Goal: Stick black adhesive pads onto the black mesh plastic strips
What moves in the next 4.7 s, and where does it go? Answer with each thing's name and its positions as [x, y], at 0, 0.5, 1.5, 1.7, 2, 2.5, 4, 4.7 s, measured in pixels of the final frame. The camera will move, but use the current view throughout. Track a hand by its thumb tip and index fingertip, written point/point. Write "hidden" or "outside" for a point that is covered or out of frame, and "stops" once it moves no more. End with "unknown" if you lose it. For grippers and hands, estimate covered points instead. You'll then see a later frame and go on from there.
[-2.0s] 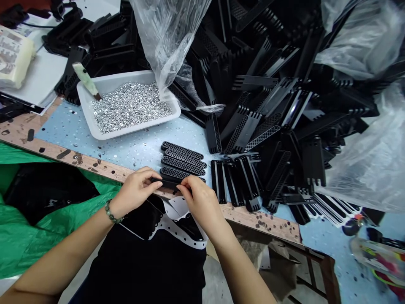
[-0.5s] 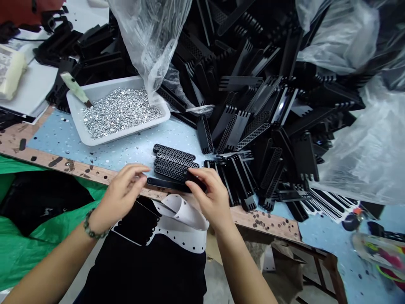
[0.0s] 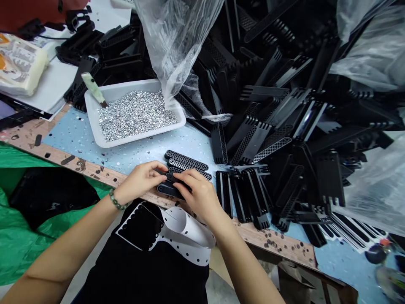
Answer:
white backing sheet of black adhesive pads: [182, 230] [182, 230] [182, 230] [182, 230] [182, 230] [182, 230] [186, 233] [192, 240]
black mesh plastic strip: [171, 183] [169, 188] [185, 185] [185, 185] [185, 185] [185, 184] [193, 177] [193, 177]
black adhesive pad: [173, 179] [170, 185] [185, 184] [185, 184] [184, 185] [184, 183] hidden hidden
left hand: [167, 178]/[169, 173] [171, 179]/[172, 175] [175, 182]/[173, 180] [174, 184]/[173, 182] [174, 181]/[172, 181] [177, 183]/[173, 181] [180, 219]/[176, 204] [184, 255]/[184, 261]
right hand: [177, 182]/[171, 175] [175, 182]/[170, 176] [199, 189]/[198, 189] [201, 187]/[196, 190] [200, 186]/[195, 187] [199, 185]/[195, 186] [199, 244]/[202, 221] [191, 265]/[193, 256]

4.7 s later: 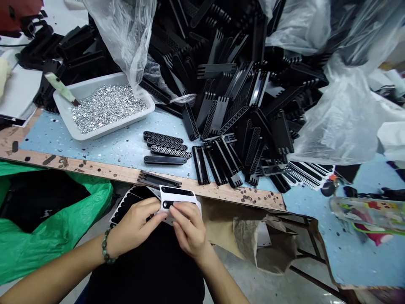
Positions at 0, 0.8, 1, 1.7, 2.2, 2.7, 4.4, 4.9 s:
black adhesive pad: [177, 204] [173, 190] [219, 175] [161, 149] [167, 150] stops
left hand: [166, 212]/[169, 218] [159, 202]/[157, 213] [162, 212]/[159, 218] [155, 149]/[160, 145] [157, 148]/[160, 147] [159, 149]/[162, 150] unknown
right hand: [175, 219]/[170, 207] [190, 192]/[179, 186] [216, 170]/[208, 159] [162, 150]/[160, 148] [177, 150]/[177, 149] [179, 149]/[179, 151] [190, 212]/[193, 191] [189, 215]/[183, 211]

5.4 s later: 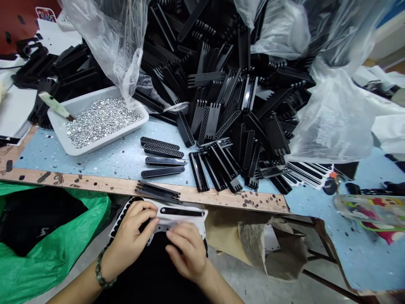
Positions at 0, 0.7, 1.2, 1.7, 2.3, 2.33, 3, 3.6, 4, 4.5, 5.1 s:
white backing sheet of black adhesive pads: [174, 220] [173, 221] [188, 213] [174, 219] stops
black adhesive pad: [182, 212] [166, 215] [234, 183] [157, 147] [154, 149] [154, 149] [159, 150] [159, 152] [159, 152] [162, 150] [167, 152]
stack of black pronged plastic pieces: [158, 192] [158, 192] [158, 192] [158, 192] [158, 192] [158, 192] [158, 192] [158, 192] [158, 192] [158, 192] [162, 182]
left hand: [156, 218]/[160, 219] [160, 218]/[163, 221] [162, 218]/[161, 226] [146, 149]/[148, 143] [151, 148]/[152, 148] [151, 149]/[152, 148] [149, 150]/[154, 147] [149, 149]/[155, 149] [149, 150]/[154, 150] [151, 147]/[155, 147] [157, 196]/[161, 156]
right hand: [171, 239]/[165, 230] [172, 219]/[164, 206] [236, 173]/[235, 162] [156, 149]/[152, 144] [153, 153]/[151, 149] [153, 153]/[152, 149] [170, 151]/[169, 153] [169, 151]/[170, 153] [169, 152]/[170, 153] [177, 159]/[175, 149] [176, 185]/[174, 176]

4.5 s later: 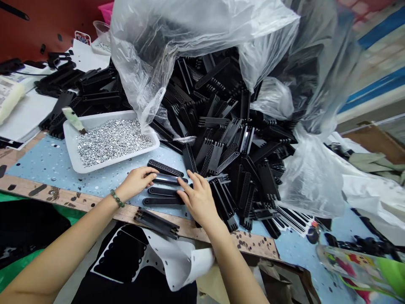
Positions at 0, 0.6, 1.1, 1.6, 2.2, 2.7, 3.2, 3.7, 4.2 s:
black mesh plastic strip: [164, 202] [167, 201] [170, 200] [157, 199] [162, 199] [166, 199] [170, 200] [155, 204] [39, 120]
black mesh plastic strip: [166, 193] [173, 194] [173, 193] [160, 192] [165, 192] [169, 192] [174, 192] [156, 197] [41, 109]
black mesh plastic strip: [167, 179] [172, 182] [172, 182] [161, 181] [166, 177] [169, 182] [169, 182] [167, 182] [162, 197]
black adhesive pad: [166, 192] [173, 193] [172, 192] [160, 191] [165, 191] [169, 191] [174, 192] [156, 196] hidden
black adhesive pad: [167, 178] [172, 181] [172, 181] [161, 180] [166, 177] [169, 181] [169, 181] [167, 181] [162, 196]
stack of black pronged plastic pieces: [157, 223] [162, 213] [167, 209] [150, 207] [150, 207] [163, 210] [170, 209] [150, 218] [30, 130]
left hand: [158, 175]/[160, 174] [155, 227]/[167, 187] [162, 211]/[164, 173] [153, 180]/[156, 177] [149, 180]/[156, 178] [153, 221]/[159, 174] [161, 215]/[174, 195] [142, 228]/[147, 197] [36, 141]/[29, 127]
right hand: [181, 191]/[180, 180] [177, 219]/[176, 209] [195, 191]/[190, 179] [173, 191]/[170, 180] [151, 188]/[146, 175] [190, 219]/[202, 195] [199, 190]/[195, 178] [177, 186]/[172, 176] [172, 206]/[165, 192]

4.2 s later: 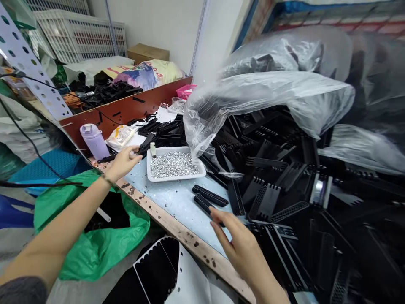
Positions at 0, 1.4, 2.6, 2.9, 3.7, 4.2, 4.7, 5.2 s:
pale green utility knife: [153, 150] [225, 243] [213, 258] [213, 259] [213, 261] [218, 261] [219, 224] [166, 165]
black mesh plastic strip: [208, 209] [195, 223] [199, 249] [199, 248] [199, 252] [203, 247] [184, 221] [174, 216]
black adhesive pad: [208, 208] [195, 223] [199, 249] [199, 248] [199, 252] [203, 247] [184, 221] [174, 216]
left hand: [142, 156]/[139, 150] [202, 221]/[201, 217] [205, 257]/[208, 247] [204, 258]/[206, 244] [204, 262]/[209, 253] [207, 258]/[212, 236] [185, 227]/[191, 221] [177, 231]/[182, 207]
right hand: [215, 223]/[209, 208] [228, 245]/[219, 242] [219, 252]/[222, 269] [221, 254]/[222, 269] [209, 255]/[214, 268] [216, 251]/[220, 266] [217, 223]/[213, 225] [184, 205]/[185, 203]

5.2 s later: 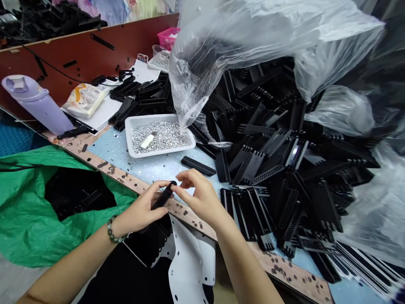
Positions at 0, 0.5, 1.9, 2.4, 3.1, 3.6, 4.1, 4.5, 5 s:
black mesh plastic strip: [164, 196] [193, 203] [188, 187] [195, 201] [192, 201] [192, 201] [194, 202] stops
black adhesive pad: [164, 196] [193, 203] [313, 267] [207, 204] [192, 200] [192, 200] [194, 201] stops
left hand: [168, 209]/[173, 184] [179, 216]/[187, 198] [174, 188]/[183, 186] [178, 203]/[180, 185] [180, 201]/[182, 193] [181, 201]/[183, 194] [183, 195]/[183, 196] [182, 191]/[182, 194] [186, 198]/[182, 198]
right hand: [175, 182]/[176, 179] [215, 198]/[218, 205] [289, 245]/[296, 252] [227, 207]/[228, 206] [212, 201]/[214, 201] [211, 201]/[212, 201] [209, 202]/[209, 203] [209, 203]/[208, 205] [209, 206]/[210, 208]

